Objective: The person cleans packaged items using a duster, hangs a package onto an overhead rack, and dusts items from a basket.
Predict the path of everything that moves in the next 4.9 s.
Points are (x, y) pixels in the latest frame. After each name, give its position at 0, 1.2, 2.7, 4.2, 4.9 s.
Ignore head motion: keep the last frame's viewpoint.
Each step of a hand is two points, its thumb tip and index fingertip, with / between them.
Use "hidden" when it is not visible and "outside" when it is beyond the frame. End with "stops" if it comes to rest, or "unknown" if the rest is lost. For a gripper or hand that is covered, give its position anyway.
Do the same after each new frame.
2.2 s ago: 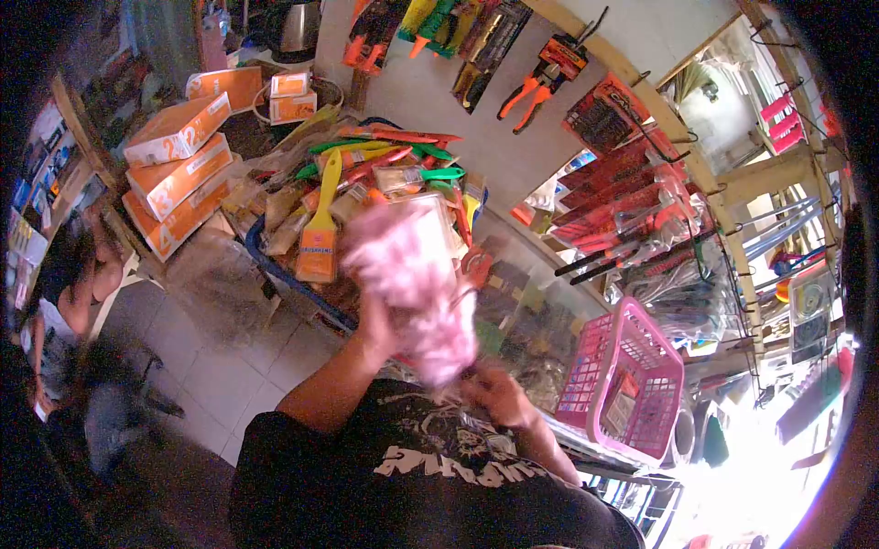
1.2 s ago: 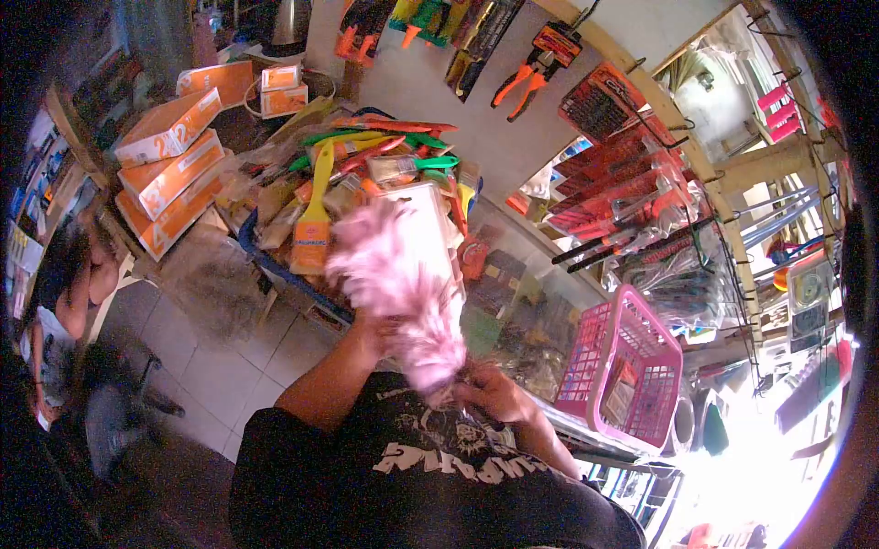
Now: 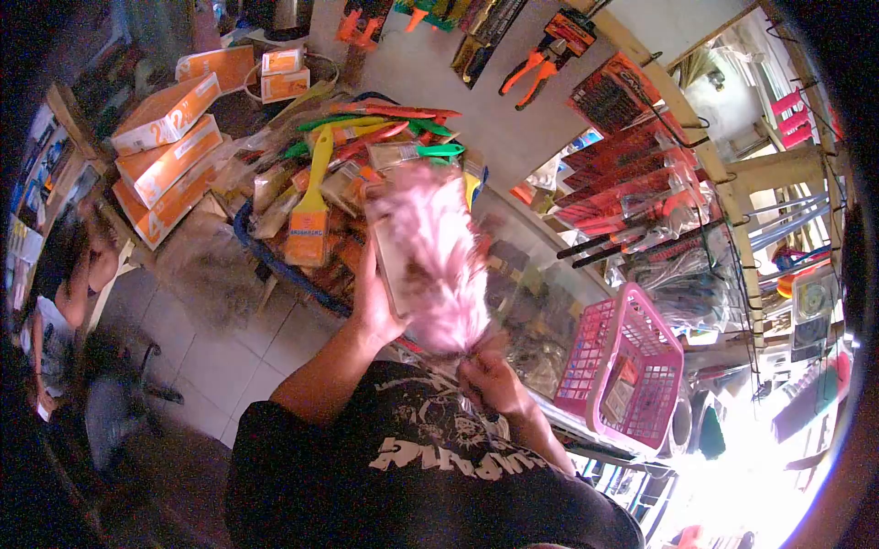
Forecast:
pink feather duster: (437, 264) (401, 290) (436, 265) (426, 266) (393, 291)
left hand: (362, 237)/(419, 225) (380, 244)/(433, 240) (368, 240)/(421, 231) (372, 236)/(418, 229) (367, 234)/(408, 219)

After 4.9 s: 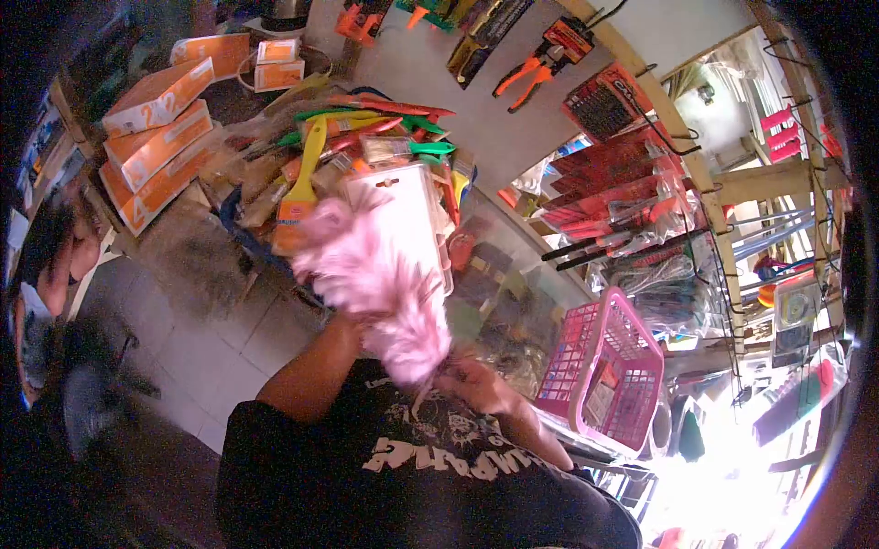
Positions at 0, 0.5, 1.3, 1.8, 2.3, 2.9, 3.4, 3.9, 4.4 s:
pink feather duster: (380, 285) (384, 282) (388, 282) (428, 256) (419, 257) (432, 250) (410, 264) (391, 279) (377, 285)
left hand: (359, 226)/(400, 212) (367, 232)/(423, 227) (350, 237)/(394, 222) (343, 239)/(389, 217) (353, 228)/(402, 214) (352, 228)/(392, 207) (351, 233)/(403, 218) (355, 239)/(399, 230) (355, 235)/(408, 217)
right hand: (440, 376)/(441, 378) (446, 369)/(444, 363) (442, 374)/(443, 367) (444, 365)/(440, 370) (446, 363)/(440, 363) (446, 366)/(443, 360) (447, 365)/(447, 370) (444, 372)/(437, 369) (446, 360)/(449, 366)

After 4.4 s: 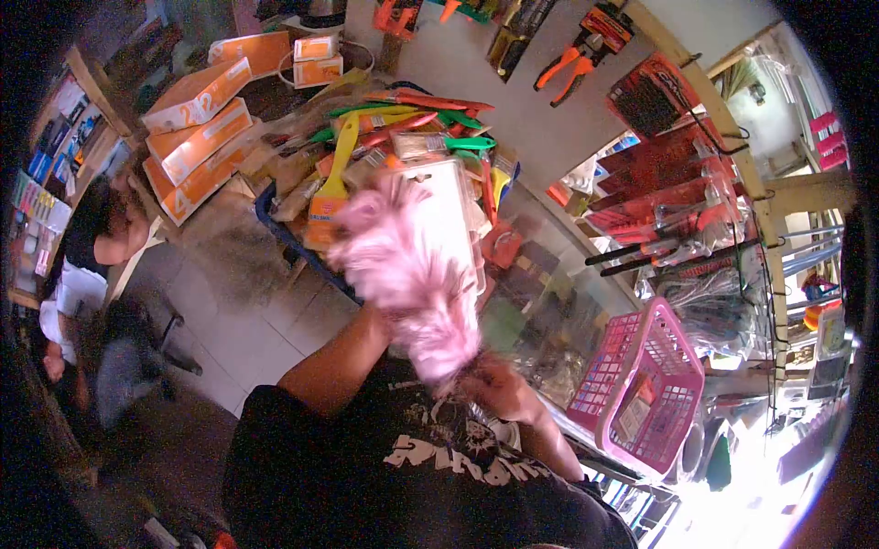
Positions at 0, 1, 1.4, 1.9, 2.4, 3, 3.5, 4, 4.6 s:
pink feather duster: (409, 281) (560, 271) (526, 265) (517, 252) (515, 263) stops
Makita blister pack: (435, 229) (434, 231) (434, 244) (426, 248) (438, 281) (630, 370) (747, 436) hidden hidden
left hand: (380, 233)/(435, 216) (392, 220)/(461, 211) (387, 221)/(471, 221) (427, 239)/(484, 249) (450, 259)/(456, 277) (634, 363)/(633, 344) (755, 435)/(756, 426) unknown
right hand: (471, 364)/(474, 369) (527, 354)/(524, 364) (500, 331)/(513, 311) (497, 323)/(503, 311) (533, 352)/(541, 332) (655, 453)/(669, 420) (689, 468)/(737, 457) unknown

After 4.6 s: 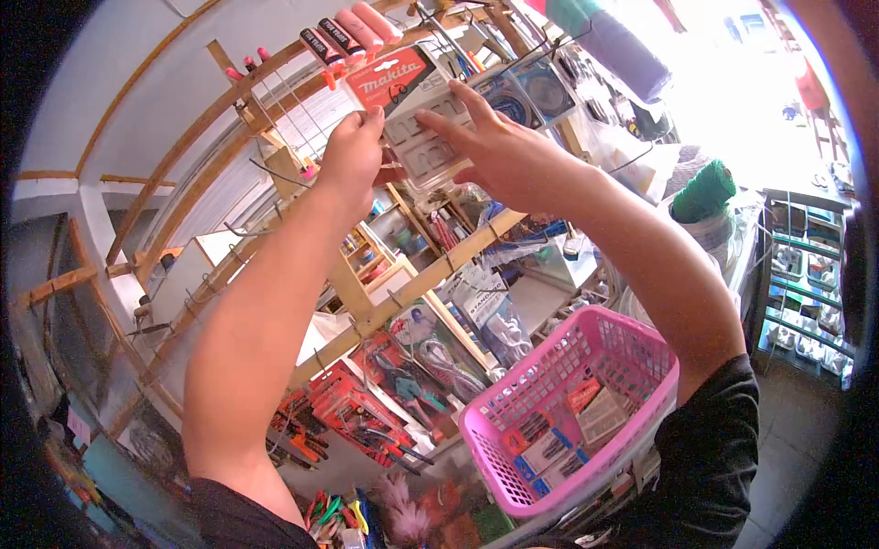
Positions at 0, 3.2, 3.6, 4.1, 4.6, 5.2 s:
Makita blister pack: (597, 410) (597, 410) (597, 410) (597, 410) (594, 399) (590, 394)
left hand: (382, 108)/(395, 114) (438, 382)/(441, 369) (501, 439)/(513, 419) (550, 414)/(547, 408) (542, 419)/(538, 417) (546, 419)/(544, 417)
right hand: (467, 172)/(426, 118) (460, 308)/(452, 255) (574, 386)/(578, 369) (568, 425)/(565, 381) (576, 421)/(565, 374) (569, 407)/(569, 369)

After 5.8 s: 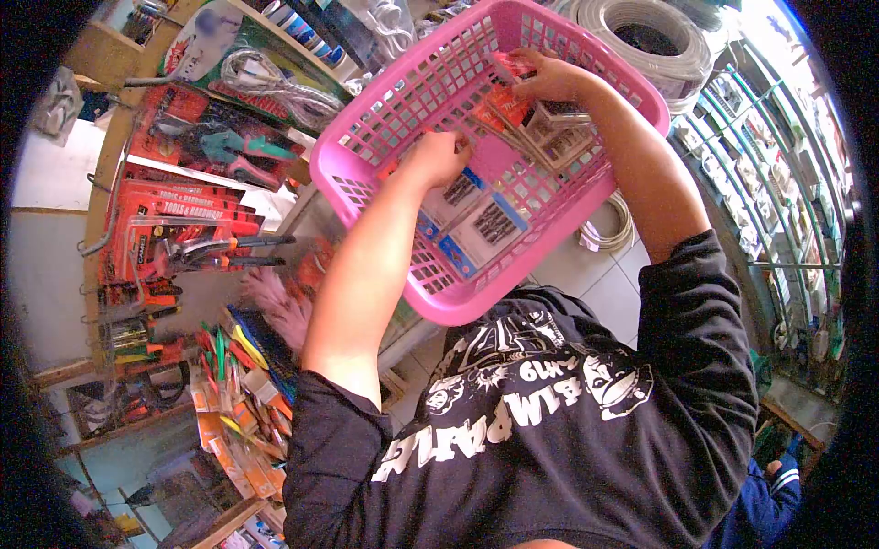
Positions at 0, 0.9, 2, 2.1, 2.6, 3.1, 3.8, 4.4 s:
pink feather duster: (283, 310) (283, 310) (283, 310) (283, 310) (283, 310) (309, 314) (348, 304) (347, 308)
Makita blister pack: (547, 107) (526, 103) (309, 395) (315, 391) (305, 411) (317, 386) (303, 369) (298, 370)
left hand: (472, 149)/(463, 143) (422, 99)/(424, 103) (333, 405)/(347, 366) (333, 390)/(342, 362) (315, 422)/(314, 404) (319, 388)/(327, 360) (298, 361)/(303, 326) (295, 358)/(299, 331)
right hand: (512, 93)/(510, 54) (501, 103)/(493, 51) (371, 412)/(307, 369) (365, 411)/(312, 367) (360, 350)/(348, 330) (385, 322)/(393, 301) (448, 326)/(455, 316) (443, 327)/(446, 311)

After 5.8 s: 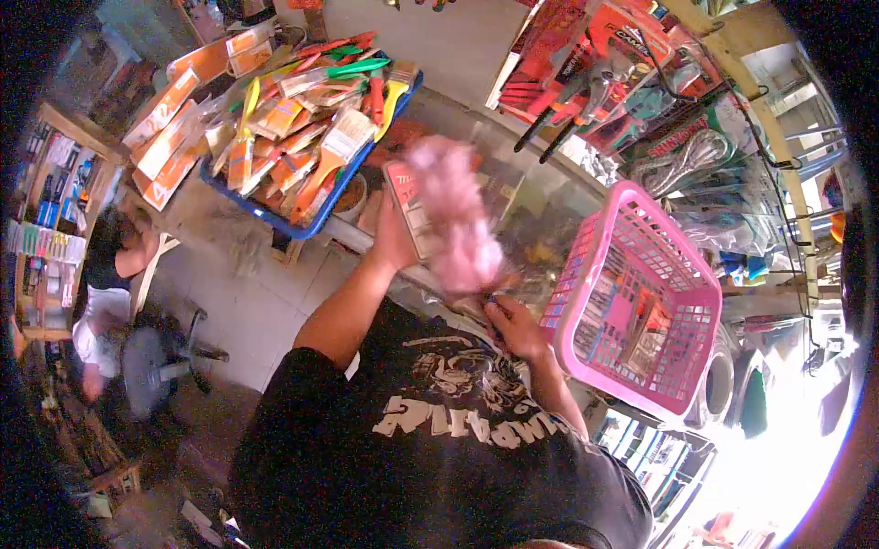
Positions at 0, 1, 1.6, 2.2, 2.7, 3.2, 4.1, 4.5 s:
pink feather duster: (456, 222) (440, 240) (426, 247) (450, 226) (444, 228) (428, 247) (468, 216) (422, 241)
left hand: (391, 184)/(434, 177) (397, 195)/(436, 187) (392, 192)/(431, 182) (417, 207)/(436, 190) (379, 186)/(437, 180) (376, 184)/(444, 182) (391, 178)/(446, 182) (396, 191)/(436, 193)
right hand: (489, 306)/(489, 315) (488, 316)/(493, 311) (482, 314)/(486, 311) (484, 314)/(482, 319) (485, 312)/(482, 310) (480, 315)/(480, 320) (480, 307)/(481, 315) (472, 322)/(471, 327)

